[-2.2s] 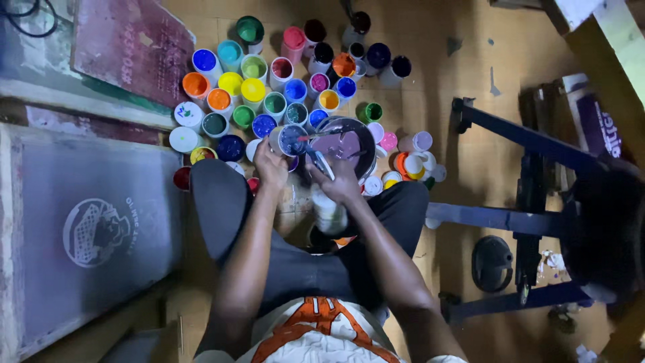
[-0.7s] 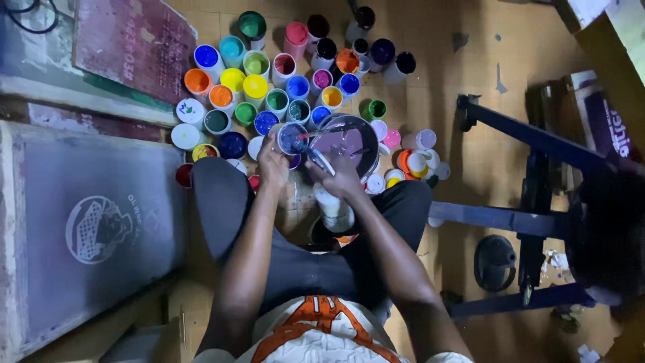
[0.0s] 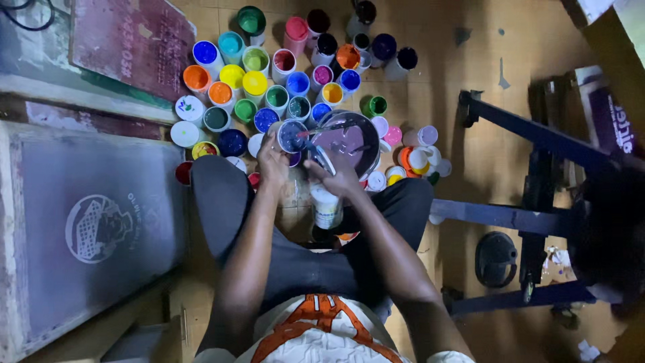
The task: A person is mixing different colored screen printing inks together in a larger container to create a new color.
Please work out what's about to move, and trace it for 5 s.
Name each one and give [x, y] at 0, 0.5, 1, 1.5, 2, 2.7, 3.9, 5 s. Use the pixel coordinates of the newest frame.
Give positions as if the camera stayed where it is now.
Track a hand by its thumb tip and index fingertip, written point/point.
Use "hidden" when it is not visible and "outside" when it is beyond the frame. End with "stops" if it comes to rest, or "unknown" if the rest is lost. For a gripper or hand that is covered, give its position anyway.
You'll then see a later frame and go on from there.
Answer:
small cup of dark navy ink: [291, 136] [294, 137] [286, 133] [296, 144] [296, 147] [315, 160] [321, 174] [320, 177]
white spray bottle: [324, 198] [332, 201] [303, 193] [307, 190] [306, 191] [306, 191] hidden hidden
red and black stirring spatula: [321, 130] [324, 131] [317, 116] [328, 134] [331, 144] [338, 168] [347, 181] [344, 184]
left hand: [272, 131]/[271, 128] [275, 131]/[275, 129] [263, 132]/[272, 129] [275, 134]/[286, 131] [277, 135]/[286, 133] [304, 144]/[313, 143] [313, 153]/[321, 163] [310, 159]/[319, 168]
right hand: [306, 167]/[310, 163] [312, 170]/[317, 175] [299, 191]/[305, 185] [301, 190]/[304, 186] [325, 170]/[328, 148] [361, 148]/[339, 176] [372, 165]/[360, 192] [364, 166]/[358, 189]

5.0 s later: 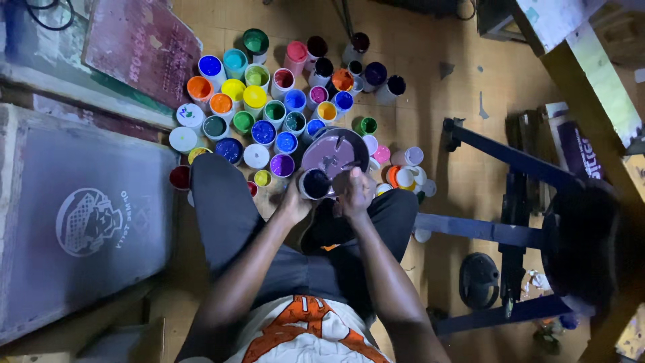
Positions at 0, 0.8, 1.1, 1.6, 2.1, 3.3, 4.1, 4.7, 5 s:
small cup of dark navy ink: [314, 184] [312, 183] [314, 181] [309, 179] [316, 182] [316, 177] [325, 186] [327, 194] [322, 202]
left hand: [305, 165]/[314, 174] [304, 163]/[314, 171] [304, 164]/[314, 173] [300, 162]/[304, 168] [305, 163]/[311, 171] [302, 162]/[311, 171] [312, 168]/[317, 177] [319, 175]/[325, 194] [321, 185]/[317, 203]
right hand: [357, 171]/[351, 193] [355, 172]/[347, 195] [367, 160]/[353, 182] [353, 166]/[342, 193] [362, 156]/[350, 185] [351, 156]/[342, 173] [379, 170]/[358, 196] [364, 165]/[352, 191] [335, 177]/[338, 201]

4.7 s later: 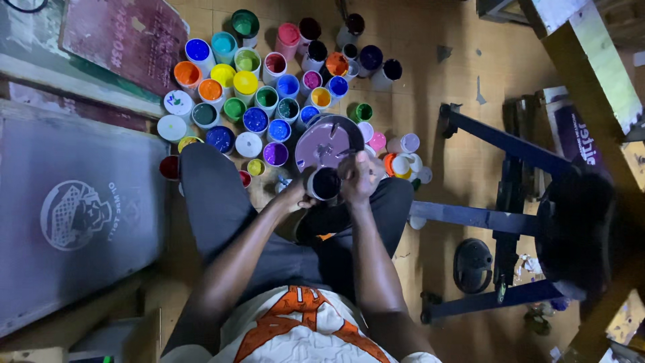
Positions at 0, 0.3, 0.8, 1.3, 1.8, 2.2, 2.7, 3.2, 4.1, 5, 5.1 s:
small cup of dark navy ink: [324, 184] [318, 192] [317, 172] [316, 176] [316, 185] [314, 180] [317, 182] [317, 178] [316, 177] [308, 177] [308, 178]
red and black stirring spatula: [344, 177] [331, 183] [339, 172] [346, 177] [333, 183] [326, 181] [338, 180] [338, 182] [339, 179] [334, 184] [330, 182]
left hand: [314, 164]/[321, 183] [317, 174]/[313, 192] [308, 158]/[313, 164] [305, 156]/[313, 166] [315, 156]/[315, 173] [308, 155]/[312, 171] [309, 163]/[314, 178] [310, 161]/[315, 173] [303, 163]/[309, 174] [299, 157]/[305, 168] [303, 156]/[309, 167]
right hand: [361, 154]/[348, 181] [330, 167]/[334, 191] [354, 154]/[345, 173] [386, 162]/[356, 181] [335, 162]/[331, 187] [326, 175]/[328, 200] [347, 161]/[338, 187] [349, 169]/[339, 195] [367, 158]/[350, 187] [350, 164]/[337, 191] [343, 169]/[330, 194]

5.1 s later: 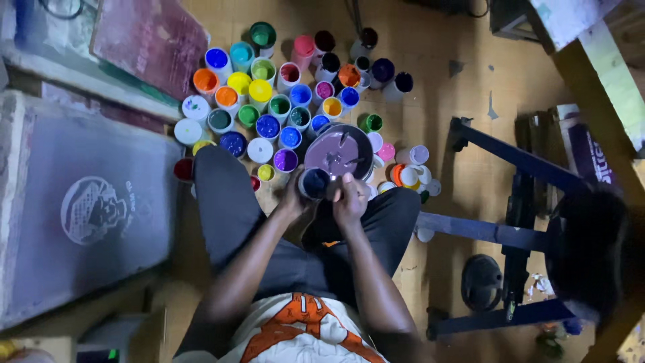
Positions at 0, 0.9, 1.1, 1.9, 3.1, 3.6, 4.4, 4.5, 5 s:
right hand: [348, 174]/[335, 199] [356, 169]/[343, 193] [369, 158]/[350, 183] [348, 173]/[337, 198] [352, 172]/[341, 194] [343, 171]/[333, 194] [354, 165]/[343, 188] [356, 163]/[343, 186] [362, 161]/[350, 187]

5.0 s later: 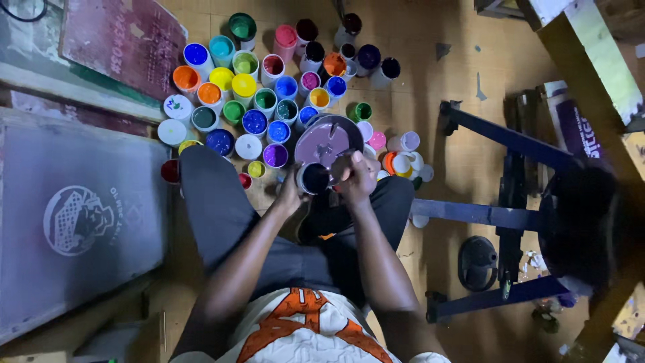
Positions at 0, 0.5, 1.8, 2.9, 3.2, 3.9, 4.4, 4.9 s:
red and black stirring spatula: [338, 176] [335, 177] [320, 178] [325, 176] [328, 174] [329, 176] [329, 182] [330, 164]
right hand: [352, 154]/[341, 181] [352, 150]/[338, 178] [329, 167]/[323, 189] [330, 167]/[330, 191] [332, 160]/[328, 185] [337, 164]/[331, 186] [332, 173]/[331, 196] [342, 141]/[333, 167]

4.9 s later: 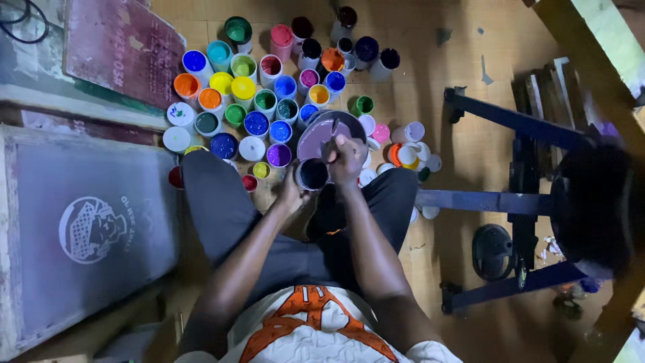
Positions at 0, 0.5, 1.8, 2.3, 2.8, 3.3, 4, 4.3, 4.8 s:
small cup of dark navy ink: [312, 174] [316, 184] [307, 169] [311, 170] [317, 175] [313, 188] [314, 171] [305, 162] [312, 167]
red and black stirring spatula: [326, 159] [322, 180] [331, 176] [336, 161] [325, 159] [306, 179] [326, 152] [315, 160] [331, 158]
left hand: [299, 158]/[307, 174] [307, 164]/[311, 181] [288, 153]/[299, 162] [293, 155]/[304, 167] [308, 159]/[314, 179] [313, 176]/[314, 186] [301, 153]/[309, 167] [291, 150]/[304, 160] [298, 152]/[309, 165]
right hand: [336, 136]/[330, 162] [318, 172]/[324, 191] [347, 162]/[340, 186] [353, 134]/[344, 160] [324, 132]/[324, 159] [291, 164]/[306, 185] [345, 121]/[329, 143] [330, 137]/[316, 169] [346, 134]/[332, 166]

